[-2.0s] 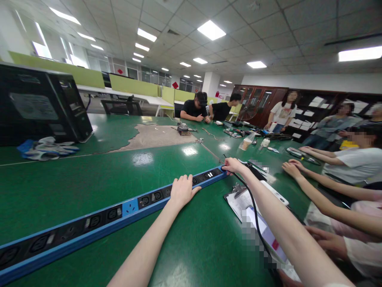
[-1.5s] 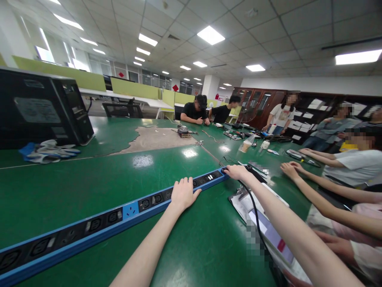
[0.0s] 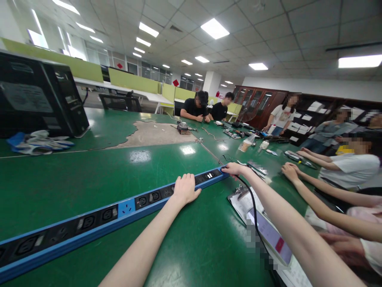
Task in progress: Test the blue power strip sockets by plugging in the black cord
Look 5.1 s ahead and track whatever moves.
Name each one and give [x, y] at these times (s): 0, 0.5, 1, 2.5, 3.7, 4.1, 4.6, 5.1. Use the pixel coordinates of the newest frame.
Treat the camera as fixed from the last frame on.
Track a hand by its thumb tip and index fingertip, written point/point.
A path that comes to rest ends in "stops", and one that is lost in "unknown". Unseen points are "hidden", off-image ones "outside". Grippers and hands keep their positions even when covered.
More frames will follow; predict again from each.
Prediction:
black power cord: [254, 207] [254, 205] hidden [205, 241] [174, 213] [176, 210] [184, 209] [184, 208]
left hand: [203, 188]/[196, 178] [208, 187]/[202, 175] [208, 187]/[202, 175] [215, 193]/[222, 191] [176, 181]/[180, 172] [169, 197]/[165, 186] [169, 201]/[165, 186] [168, 201]/[165, 186]

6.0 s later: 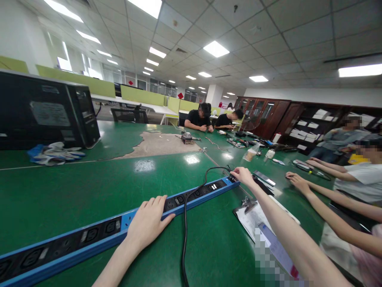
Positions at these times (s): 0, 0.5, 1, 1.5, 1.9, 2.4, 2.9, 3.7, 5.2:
black power cord: [186, 217] [187, 217] [188, 220] [188, 218] [186, 219] [186, 205] [186, 209] [187, 209] [205, 188]
left hand: [173, 212]/[168, 197] [174, 211]/[169, 197] [174, 212]/[169, 197] [173, 212]/[169, 197] [175, 206]/[177, 187] [225, 190]/[221, 178] [223, 191]/[218, 179] stops
right hand: [232, 172]/[234, 173] [233, 175]/[236, 176] [229, 175]/[234, 175] [230, 176]/[234, 177] [230, 174]/[235, 177] [227, 173]/[230, 174] [227, 173]/[231, 175] [227, 173]/[232, 175] [234, 147]/[237, 147]

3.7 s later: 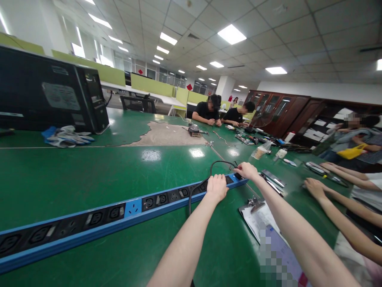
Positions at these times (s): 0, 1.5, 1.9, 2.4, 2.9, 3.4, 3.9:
black power cord: [190, 203] [210, 183] [192, 206] [204, 200] [201, 208] [210, 209] [210, 209]
left hand: [230, 188]/[225, 177] [229, 188]/[225, 177] [224, 192]/[227, 178] [200, 203]/[202, 184] [184, 205]/[186, 185] stops
right hand: [235, 170]/[240, 173] [246, 143]/[249, 144] [245, 161]/[247, 161] [245, 169]/[246, 169] [245, 169]/[246, 169] [243, 171]/[245, 170] [242, 171]/[244, 170]

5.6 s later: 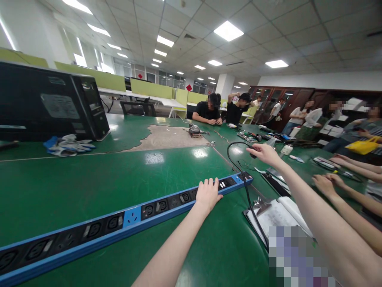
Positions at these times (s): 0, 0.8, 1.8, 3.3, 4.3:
black power cord: [249, 201] outside hidden hidden hidden
left hand: [223, 196]/[218, 178] [164, 250]/[180, 261] unknown
right hand: [249, 149]/[256, 153] [160, 180]/[156, 167] unknown

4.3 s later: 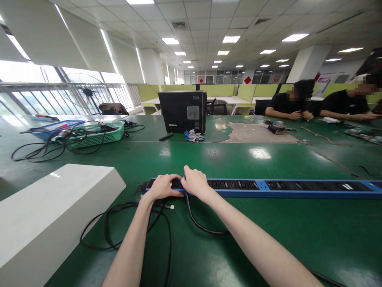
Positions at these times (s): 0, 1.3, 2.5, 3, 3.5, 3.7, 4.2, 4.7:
black power cord: [198, 225] [193, 231] [196, 229] [176, 226] [179, 227] [178, 227] [173, 225] [205, 214]
right hand: [186, 178]/[187, 174] [185, 185]/[184, 184] [232, 250]/[228, 245] [187, 194]/[192, 190] [181, 186]/[183, 180] [183, 183]/[185, 178] [174, 175]/[176, 171] [209, 162]/[209, 154]

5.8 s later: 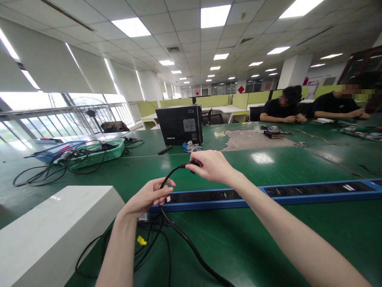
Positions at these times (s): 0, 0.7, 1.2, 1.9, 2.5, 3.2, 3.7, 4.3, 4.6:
black power cord: [173, 226] [158, 234] [166, 232] [166, 235] [169, 232] stops
left hand: [174, 187]/[175, 185] [160, 176]/[161, 174] [187, 191]/[193, 183] [190, 196]/[194, 185] [192, 199]/[193, 190] [192, 195]/[192, 190] [192, 192]/[192, 193] [195, 211]/[191, 194] [195, 211]/[189, 193]
right hand: [189, 167]/[194, 166] [190, 189]/[194, 193] [192, 187]/[196, 190] [188, 189]/[195, 193] [185, 193]/[193, 200] [190, 191]/[196, 190] [191, 191]/[196, 190] [187, 190]/[193, 183] [186, 194]/[190, 187]

